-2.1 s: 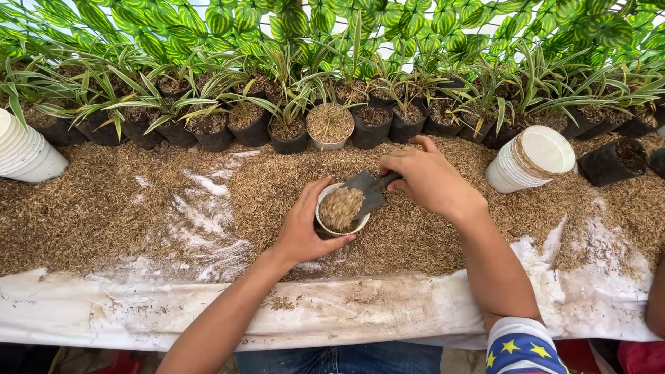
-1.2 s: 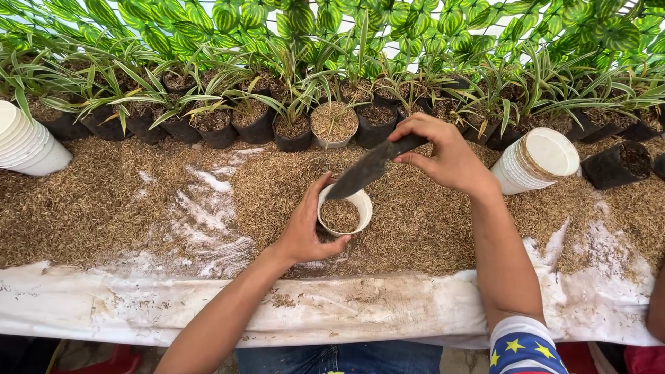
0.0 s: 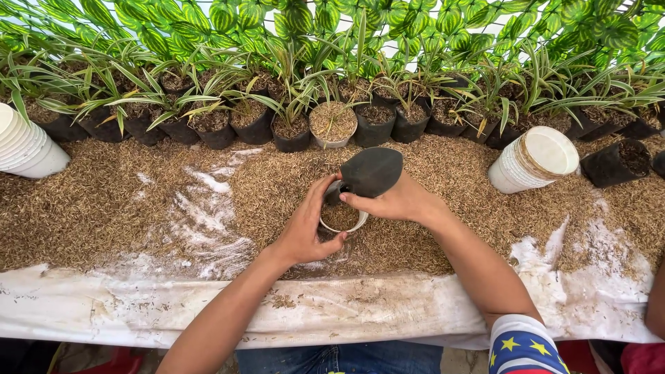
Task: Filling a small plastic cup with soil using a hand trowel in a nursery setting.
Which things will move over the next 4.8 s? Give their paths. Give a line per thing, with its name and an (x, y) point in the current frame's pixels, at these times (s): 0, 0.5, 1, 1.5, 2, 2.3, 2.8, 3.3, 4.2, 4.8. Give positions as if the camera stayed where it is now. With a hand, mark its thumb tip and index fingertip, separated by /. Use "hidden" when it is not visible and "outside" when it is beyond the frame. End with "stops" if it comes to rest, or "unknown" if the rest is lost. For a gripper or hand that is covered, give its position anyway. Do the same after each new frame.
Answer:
right hand: (341, 193)/(345, 191) (351, 187)/(359, 178) (344, 200)/(350, 192) (340, 199)/(352, 188) (343, 196)/(359, 188) (343, 191)/(353, 180) (344, 196)/(358, 190) (343, 199)/(363, 193) (341, 191)/(353, 190) (339, 195)/(359, 191)

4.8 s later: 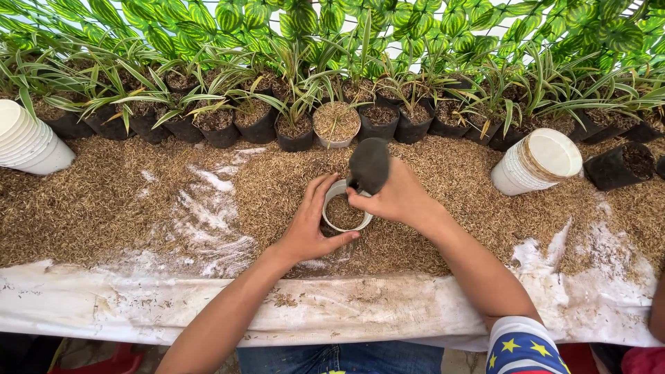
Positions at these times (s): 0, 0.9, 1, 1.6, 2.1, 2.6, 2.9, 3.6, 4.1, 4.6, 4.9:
right hand: (343, 195)/(362, 192) (346, 197)/(359, 187) (344, 189)/(359, 182) (350, 195)/(364, 191) (347, 184)/(357, 180) (341, 202)/(347, 196) (335, 201)/(346, 191) (339, 191)/(355, 192) (332, 193)/(345, 188) (337, 188)/(353, 187) (343, 193)/(356, 192)

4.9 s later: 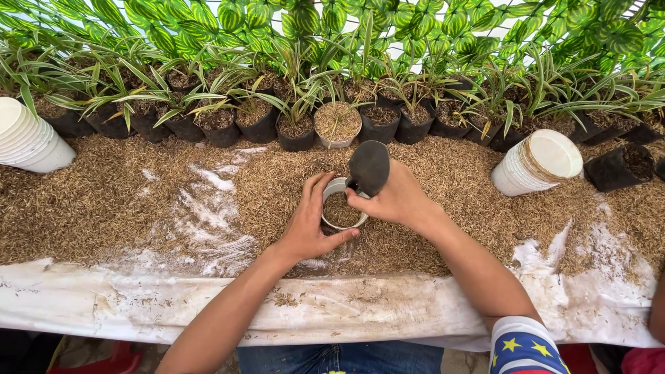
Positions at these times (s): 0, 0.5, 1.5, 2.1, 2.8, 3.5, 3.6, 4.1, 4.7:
small white plastic cup: (343, 206) (342, 206) (342, 210) (346, 211) (347, 213) (345, 210) (345, 211) (359, 259) (358, 263)
black hand trowel: (367, 171) (368, 173) (361, 178) (366, 174) (366, 177) (358, 165) (358, 167) (374, 189) (339, 196)
left hand: (356, 233)/(335, 175) (357, 232)/(334, 175) (356, 234)/(337, 176) (357, 241)/(342, 179) (360, 243)/(341, 178) (361, 236)/(335, 174) (363, 236)/(337, 175) (351, 292)/(369, 234) (349, 298)/(371, 234)
right hand: (345, 193)/(358, 192) (344, 190)/(357, 188) (342, 207)/(345, 196) (349, 199)/(355, 193) (337, 197)/(345, 192) (332, 192)/(343, 186) (334, 191)/(340, 186) (404, 189)/(399, 184) (370, 206)/(368, 201)

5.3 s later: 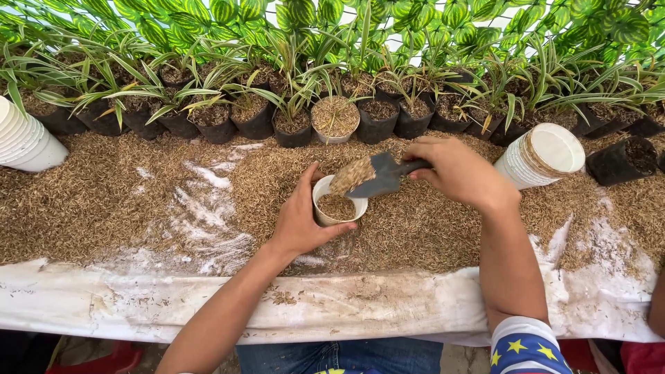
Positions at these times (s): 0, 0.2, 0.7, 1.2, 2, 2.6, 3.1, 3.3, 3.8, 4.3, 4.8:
black hand trowel: (378, 175) (375, 165) (366, 121) (355, 176) (368, 175) (374, 170) (370, 166) (371, 162) (371, 160) (373, 161) (372, 155)
left hand: (356, 230)/(317, 166) (358, 232)/(324, 164) (350, 235)/(331, 171) (342, 244)/(337, 178) (350, 245)/(342, 183) (348, 241)/(346, 183) (346, 240)/(345, 184) (347, 240)/(345, 183) (351, 239)/(346, 181) (351, 235)/(337, 173) (347, 232)/(340, 174)
right hand: (410, 173)/(403, 158) (407, 163)/(399, 147) (356, 177)/(346, 159) (349, 218)/(336, 195) (354, 211)/(344, 190) (354, 194)/(353, 180) (352, 194)/(360, 186) (353, 194)/(366, 187) (350, 187)/(358, 179) (342, 185)/(353, 177) (344, 181)/(349, 173)

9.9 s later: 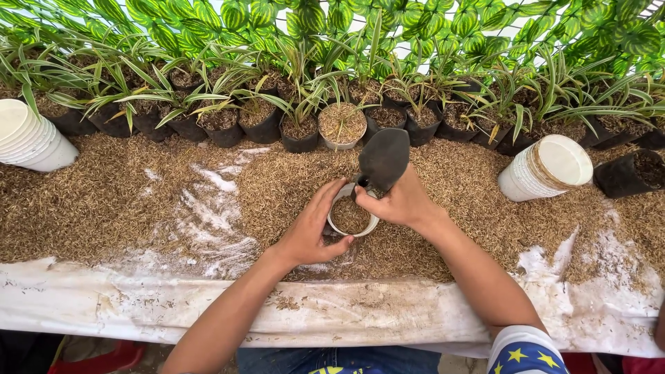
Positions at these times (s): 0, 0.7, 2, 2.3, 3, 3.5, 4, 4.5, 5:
black hand trowel: (381, 164) (372, 171) (375, 169) (368, 167) (371, 172) (374, 175) (356, 174) (386, 123) (393, 118)
left hand: (357, 240)/(346, 181) (360, 240)/(342, 181) (357, 241)/(339, 179) (357, 244)/(341, 180) (359, 244)/(342, 179) (355, 242)/(342, 179) (361, 242)/(341, 182) (291, 166)/(268, 144) (282, 161)/(270, 153)
right hand: (352, 190)/(363, 185) (345, 197)/(354, 185) (346, 188)/(354, 186) (346, 196)/(357, 189) (342, 192)/(349, 184) (352, 208)/(350, 191) (338, 206)/(336, 192) (366, 171)/(366, 160) (372, 165)/(374, 154)

